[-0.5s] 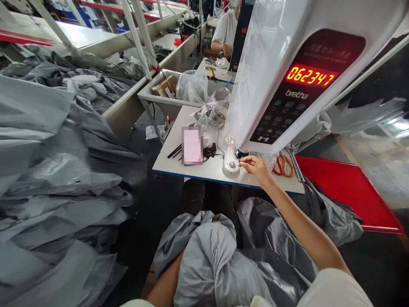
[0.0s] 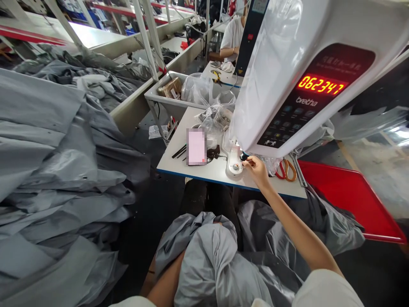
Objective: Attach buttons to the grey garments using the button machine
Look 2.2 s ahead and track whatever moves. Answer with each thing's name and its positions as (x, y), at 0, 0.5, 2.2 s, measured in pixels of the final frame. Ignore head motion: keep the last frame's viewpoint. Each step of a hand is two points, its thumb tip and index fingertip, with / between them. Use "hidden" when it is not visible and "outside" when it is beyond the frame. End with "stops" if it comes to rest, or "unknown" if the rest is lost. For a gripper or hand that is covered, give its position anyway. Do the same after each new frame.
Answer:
light grey garment: hidden (210, 255) (227, 266)
right hand: (243, 162)/(242, 162) (234, 217)/(227, 211) (259, 260)/(252, 231)

